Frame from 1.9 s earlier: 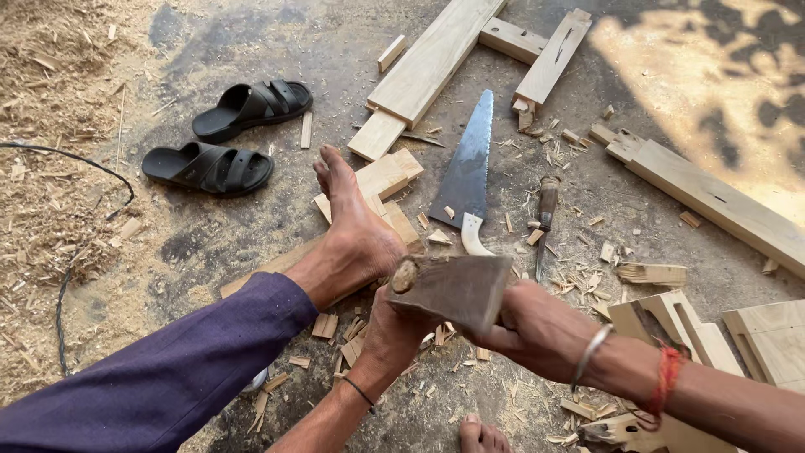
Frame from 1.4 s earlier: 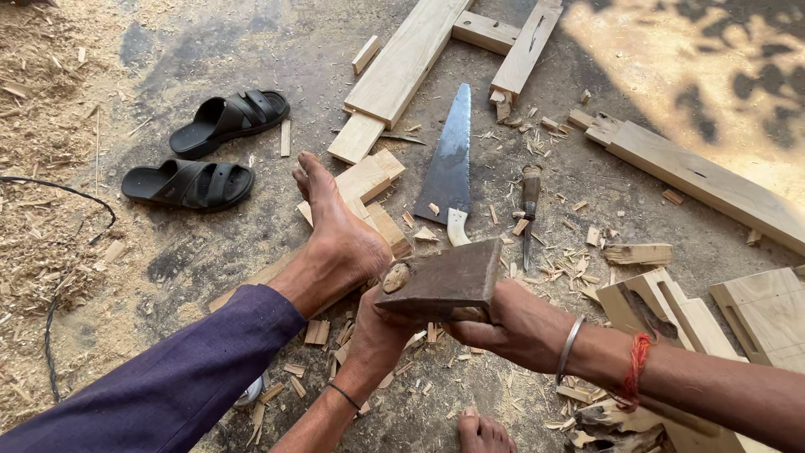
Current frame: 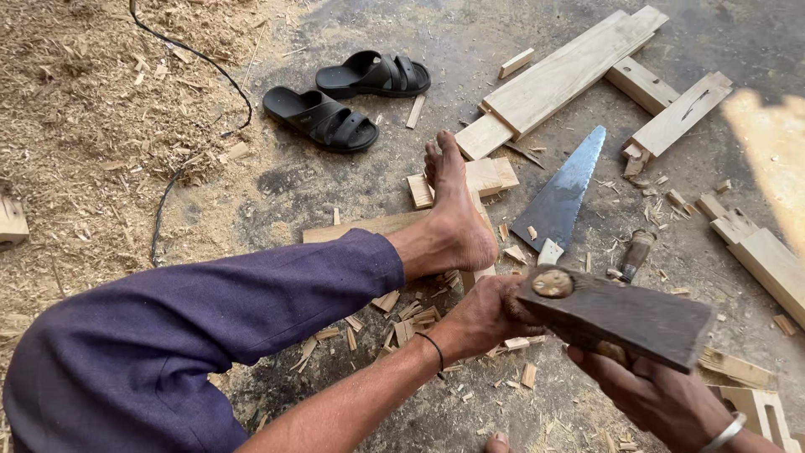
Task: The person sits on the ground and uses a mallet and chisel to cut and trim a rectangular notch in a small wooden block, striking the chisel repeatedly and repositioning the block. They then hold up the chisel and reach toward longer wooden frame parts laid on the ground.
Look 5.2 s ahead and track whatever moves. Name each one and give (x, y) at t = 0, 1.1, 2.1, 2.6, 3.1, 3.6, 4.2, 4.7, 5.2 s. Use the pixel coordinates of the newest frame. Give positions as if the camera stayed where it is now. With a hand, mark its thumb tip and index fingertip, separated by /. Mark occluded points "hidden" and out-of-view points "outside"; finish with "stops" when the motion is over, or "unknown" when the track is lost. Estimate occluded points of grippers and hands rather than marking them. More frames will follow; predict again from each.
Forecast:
iron-headed mallet with wooden handle: (610, 320) (707, 392) (580, 262) (484, 238) (493, 236) (468, 231) (496, 190) (486, 186) (458, 207)
chisel with round worn wooden handle: (516, 302) (559, 220) hidden hidden (492, 274) (468, 275) (491, 244) (458, 259) hidden
left hand: (555, 333)/(555, 301) (600, 223)/(552, 191) (500, 134)/(456, 140) (507, 142)/(492, 177) (516, 294)/(517, 268) (519, 236)/(508, 213) (522, 263)/(522, 243) (487, 285)/(483, 273) (497, 191)/(492, 181)
right hand: (579, 351)/(577, 329) (608, 362)/(610, 377) (588, 340)/(593, 326) (512, 407)/(528, 398) (509, 413)/(523, 403) (500, 415)/(516, 403) (496, 419)/(510, 401) (494, 418)/(511, 399) (502, 413)/(519, 395)

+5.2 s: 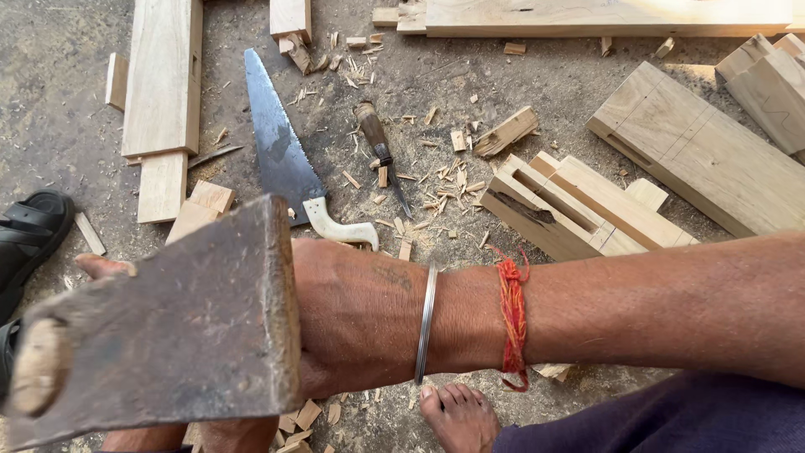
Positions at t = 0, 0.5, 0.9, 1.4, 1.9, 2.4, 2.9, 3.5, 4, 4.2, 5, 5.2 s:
iron-headed mallet with wooden handle: (170, 327) (202, 295) (184, 334) (166, 368) (205, 301) (241, 321) (244, 328) (253, 324) (243, 329) (250, 343) (234, 351) (251, 336)
chisel with round worn wooden handle: hidden hidden hidden hidden (206, 384) (241, 375) hidden hidden (242, 403) (243, 401) (245, 392) (245, 390)
left hand: (192, 263)/(184, 256) (230, 322)/(231, 296) (99, 271)/(156, 255) (221, 333)/(211, 307) (258, 358)/(232, 332) (173, 296)/(186, 272) (298, 355)/(272, 332) (301, 351)/(281, 331) (304, 337)/(248, 298) (61, 260)/(195, 240) (55, 257)/(181, 250) (48, 253)/(180, 237)
right hand: (414, 392)/(404, 370) (419, 389)/(415, 365) (413, 394)/(405, 364) (410, 394)/(402, 368) (411, 393)/(404, 366) (409, 397)/(403, 375) (411, 392)/(407, 371) (406, 392)/(402, 372) (410, 389)/(406, 363) (404, 388)/(399, 363) (404, 398)/(397, 368) (317, 392)/(324, 364)

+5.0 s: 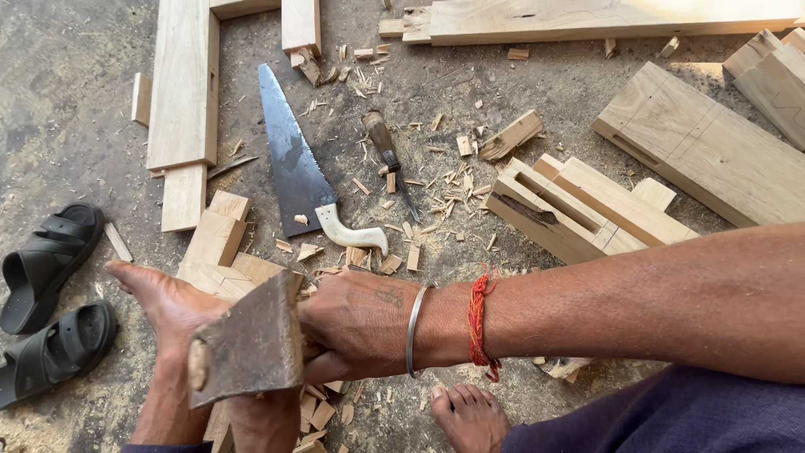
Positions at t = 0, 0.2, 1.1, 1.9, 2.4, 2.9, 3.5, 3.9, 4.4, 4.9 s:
iron-headed mallet with wooden handle: (252, 342) (266, 324) (350, 292) (428, 214) (406, 213) (436, 187) (433, 204) stops
chisel with round worn wooden handle: (261, 380) (261, 379) (272, 348) hidden hidden hidden hidden hidden hidden hidden
small notched wooden block: (228, 283) (228, 283) (228, 283) (228, 283) (264, 331) (238, 305) (215, 293) (240, 309) (277, 332) (265, 330)
left hand: (91, 251)/(203, 248) (85, 247)/(201, 235) (58, 282)/(188, 239) (46, 296)/(126, 302) (13, 310)/(153, 312) (334, 315)/(322, 313) (276, 297)/(262, 268) (209, 287)/(172, 307) (253, 286)/(252, 323) (227, 284)/(237, 313)
right hand: (415, 389)/(407, 360) (328, 376)/(335, 351) (360, 275)/(348, 259) (372, 268)/(365, 248) (342, 279)/(335, 274) (373, 248)/(369, 236) (346, 276)/(355, 258) (390, 262)/(380, 253) (391, 269)/(377, 260) (390, 271)/(375, 263)

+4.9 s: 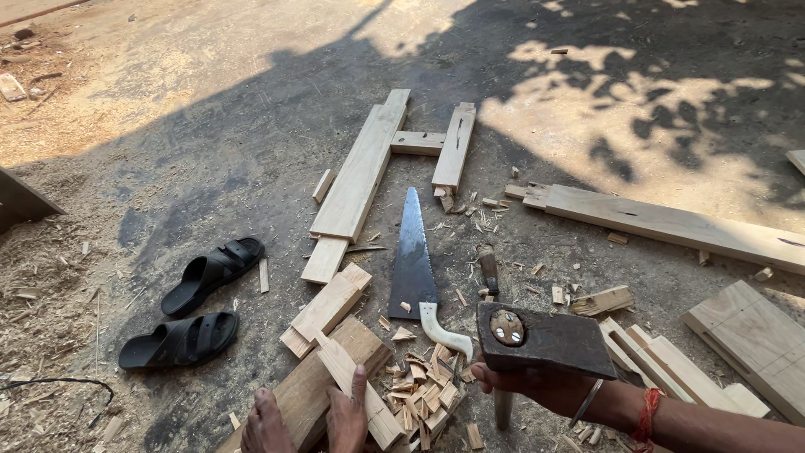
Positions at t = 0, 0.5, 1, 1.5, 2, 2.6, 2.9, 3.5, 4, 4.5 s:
iron-headed mallet with wooden handle: (543, 342) (536, 345) (531, 340) (553, 329) (557, 343) (544, 372) (552, 364) (561, 358) (539, 364) (406, 366)
chisel with round worn wooden handle: hidden hidden hidden hidden outside (364, 406) (378, 356) (396, 362) (392, 368) (394, 395)
small notched wooden block: (361, 393) (359, 388) (361, 387) (369, 409) (331, 339) stops
left hand: (359, 341)/(340, 369) (370, 357)/(317, 365) (377, 407)/(366, 367) (277, 291)/(235, 307) (254, 315)/(281, 341) (332, 338)/(336, 339) (410, 362)/(398, 370) (418, 371)/(409, 378) (406, 378)/(397, 387) (413, 397)/(410, 378)
right hand: (494, 379)/(477, 369) (496, 381)/(478, 368) (481, 372)/(477, 381) (488, 365)/(476, 354) (493, 384)/(490, 373) (484, 418)/(484, 398) (476, 408)/(488, 391) (484, 398)/(490, 386) (468, 392)/(474, 380) (415, 410)/(427, 407)

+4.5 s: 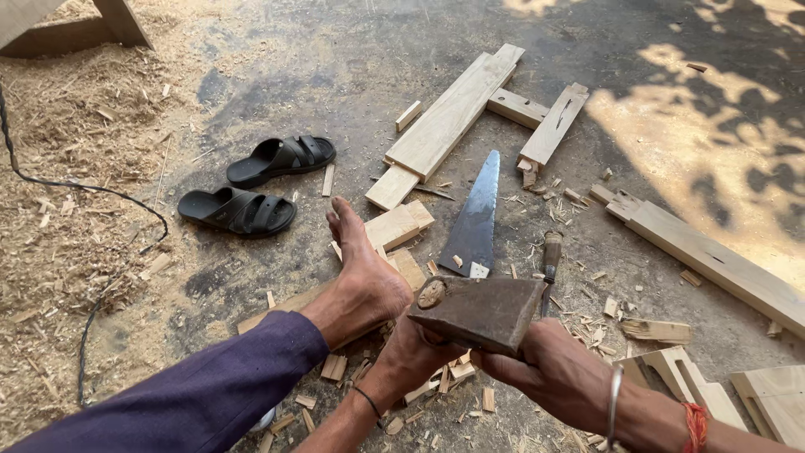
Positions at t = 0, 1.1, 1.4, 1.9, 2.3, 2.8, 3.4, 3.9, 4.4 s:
iron-headed mallet with wooden handle: (478, 312) (594, 318) (616, 314) (601, 328) (593, 322) (652, 297) (633, 329) (495, 327) (604, 376)
chisel with round worn wooden handle: (434, 335) (414, 310) (431, 310) (436, 309) (451, 306) (449, 309) (442, 324) (431, 346) (375, 293)
left hand: (471, 343)/(472, 325) (470, 316)/(453, 329) (477, 316)/(462, 325) (475, 317)/(459, 328) (478, 317)/(465, 319) (476, 324)/(466, 321) (471, 337)/(463, 337) (465, 289)/(448, 264) (424, 305)/(409, 290)
right hand: (480, 354)/(483, 357) (529, 354)/(526, 354) (538, 346)/(545, 368) (534, 362)/(538, 380) (527, 355)/(532, 365) (565, 334)/(562, 339) (524, 350)/(521, 337) (492, 362)/(486, 351) (516, 374)/(525, 369)

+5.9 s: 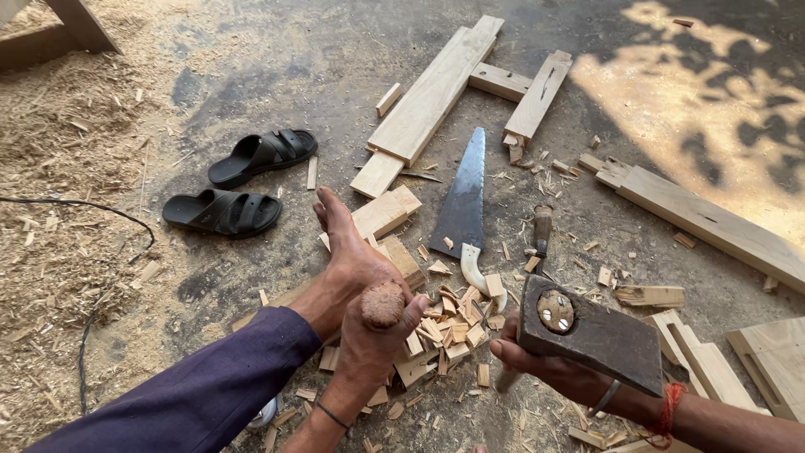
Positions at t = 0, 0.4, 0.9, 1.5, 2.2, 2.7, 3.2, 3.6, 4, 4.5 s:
iron-headed mallet with wooden handle: (589, 335) (555, 265) (559, 281) (440, 301) (515, 296) (616, 328) (596, 337) (633, 295) (476, 288) (485, 293)
chisel with round worn wooden handle: (382, 306) (406, 300) (410, 307) (391, 308) (369, 310) (361, 307) (373, 300) (389, 316) (385, 325) (391, 322)
left hand: (422, 308)/(414, 313) (437, 304)/(428, 302) (441, 310)/(433, 304) (441, 320)/(432, 307) (410, 311)/(402, 308) (403, 283)/(403, 284) (411, 268)/(348, 217) (335, 185)/(326, 215) (383, 188)/(313, 194) (435, 263)/(319, 175)
right hand: (494, 345)/(508, 358) (476, 320)/(486, 299) (478, 322)/(476, 287) (477, 349)/(486, 352) (488, 353)/(484, 336) (518, 339)/(525, 352) (504, 355)/(516, 365) (487, 337)/(494, 333) (458, 355)/(443, 320) (466, 350)/(452, 329)

